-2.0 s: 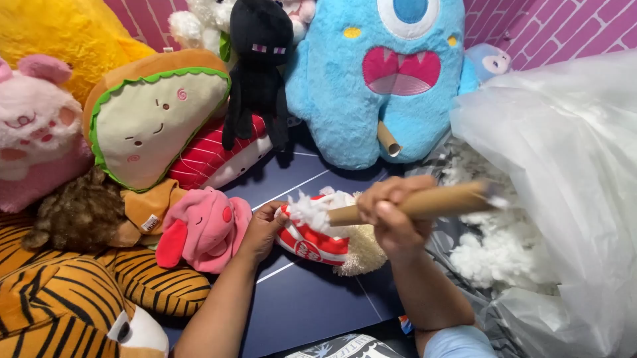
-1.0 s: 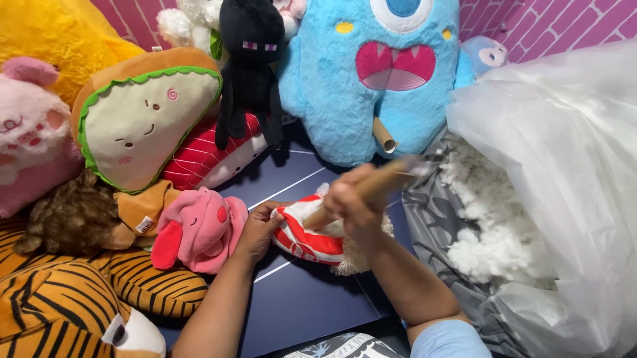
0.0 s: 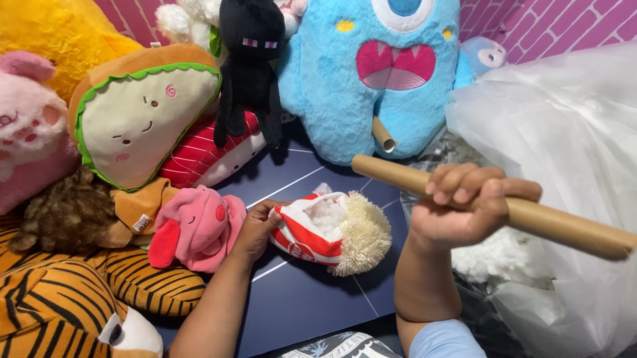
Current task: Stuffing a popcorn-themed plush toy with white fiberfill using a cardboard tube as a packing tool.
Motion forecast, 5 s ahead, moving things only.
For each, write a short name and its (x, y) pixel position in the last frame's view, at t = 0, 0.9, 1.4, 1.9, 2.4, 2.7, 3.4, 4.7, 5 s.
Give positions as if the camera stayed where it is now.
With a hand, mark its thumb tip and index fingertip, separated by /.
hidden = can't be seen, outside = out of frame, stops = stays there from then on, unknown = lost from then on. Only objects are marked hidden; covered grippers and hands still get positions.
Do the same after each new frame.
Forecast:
long cardboard tube: (488, 206) (403, 173) (384, 158) (395, 172) (447, 227) (398, 213) (472, 232) (435, 250) (389, 229)
right hand: (490, 180)/(497, 192) (407, 145)/(410, 165) (390, 133)/(391, 141) (431, 145)/(413, 162) (445, 238)/(449, 232) (376, 203)/(390, 209) (483, 213)/(480, 230) (430, 237)/(436, 254) (363, 220)/(376, 234)

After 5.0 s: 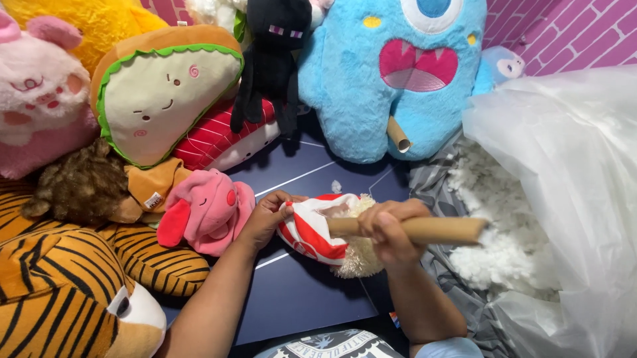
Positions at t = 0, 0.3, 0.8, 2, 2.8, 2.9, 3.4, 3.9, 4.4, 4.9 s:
long cardboard tube: (406, 229) (377, 224) (370, 225) (389, 238) (408, 246) (371, 222) (392, 229) (391, 238) (432, 263) (417, 259)
right hand: (381, 218)/(393, 233) (349, 216)/(363, 238) (342, 215)/(353, 231) (361, 226)/(369, 237) (389, 231)/(397, 250) (342, 215)/(354, 230) (369, 218)/(379, 233) (369, 226)/(381, 242) (416, 254)/(426, 259) (398, 243)/(406, 262)

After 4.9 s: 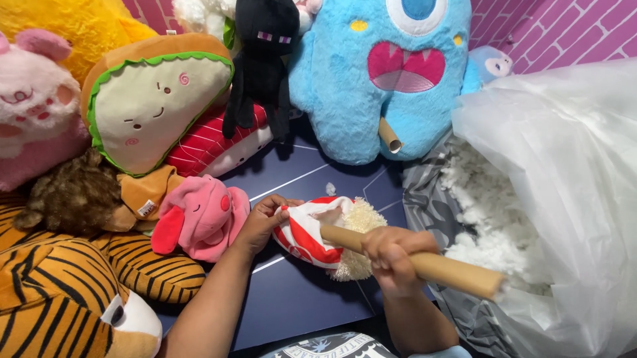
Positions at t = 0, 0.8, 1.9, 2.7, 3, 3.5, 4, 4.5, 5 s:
long cardboard tube: (408, 259) (417, 269) (379, 229) (385, 235) (366, 237) (381, 239) (404, 254) (403, 243) (410, 255)
right hand: (389, 243)/(398, 262) (398, 262)/(406, 267) (353, 217)/(365, 233) (362, 221)/(372, 237) (336, 225)/(347, 239) (360, 224)/(371, 240) (384, 239)/(393, 257) (388, 225)/(397, 243) (388, 235)/(395, 255)

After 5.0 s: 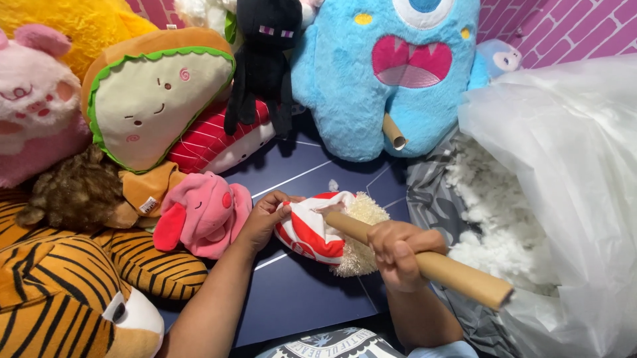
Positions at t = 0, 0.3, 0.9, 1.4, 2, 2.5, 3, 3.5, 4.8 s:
long cardboard tube: (412, 255) (410, 248) (376, 224) (375, 215) (401, 248) (377, 229) (378, 225) (412, 244) (388, 236)
right hand: (390, 235)/(397, 254) (394, 232)/(401, 249) (348, 215)/(358, 229) (347, 203)/(361, 224) (376, 232)/(389, 246) (350, 217)/(364, 230) (347, 212)/(361, 226) (391, 227)/(402, 245) (367, 220)/(377, 235)

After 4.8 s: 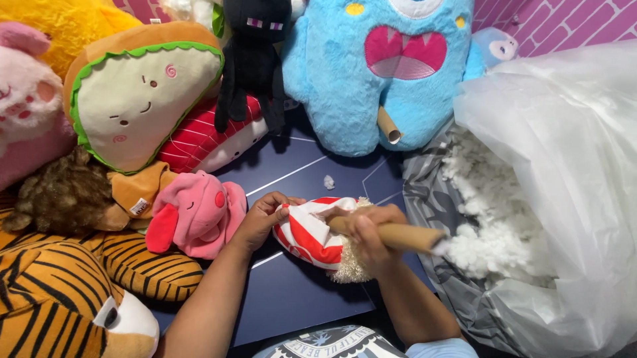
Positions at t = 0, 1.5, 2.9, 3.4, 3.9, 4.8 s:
long cardboard tube: (384, 234) (415, 265) (375, 260) (382, 244) (403, 252) (404, 248)
right hand: (363, 218)/(373, 233) (394, 255)/(405, 260) (343, 241)/(354, 252) (356, 226)/(367, 243) (384, 232)/(391, 251) (386, 230)/(395, 248)

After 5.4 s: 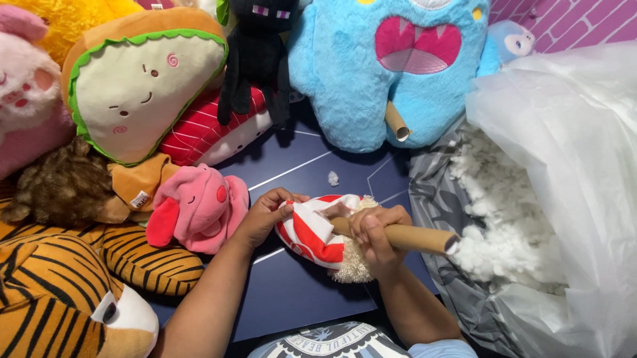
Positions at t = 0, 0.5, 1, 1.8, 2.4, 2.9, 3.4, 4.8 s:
long cardboard tube: (392, 235) (401, 246) (408, 266) (410, 282) (381, 267) (379, 257) (417, 295) (375, 245)
right hand: (368, 218)/(379, 234) (373, 234)/(384, 238) (381, 254)/(390, 257) (384, 268)/(389, 276) (349, 251)/(355, 248) (348, 242)/(356, 246) (390, 283)/(398, 288) (346, 226)/(356, 243)

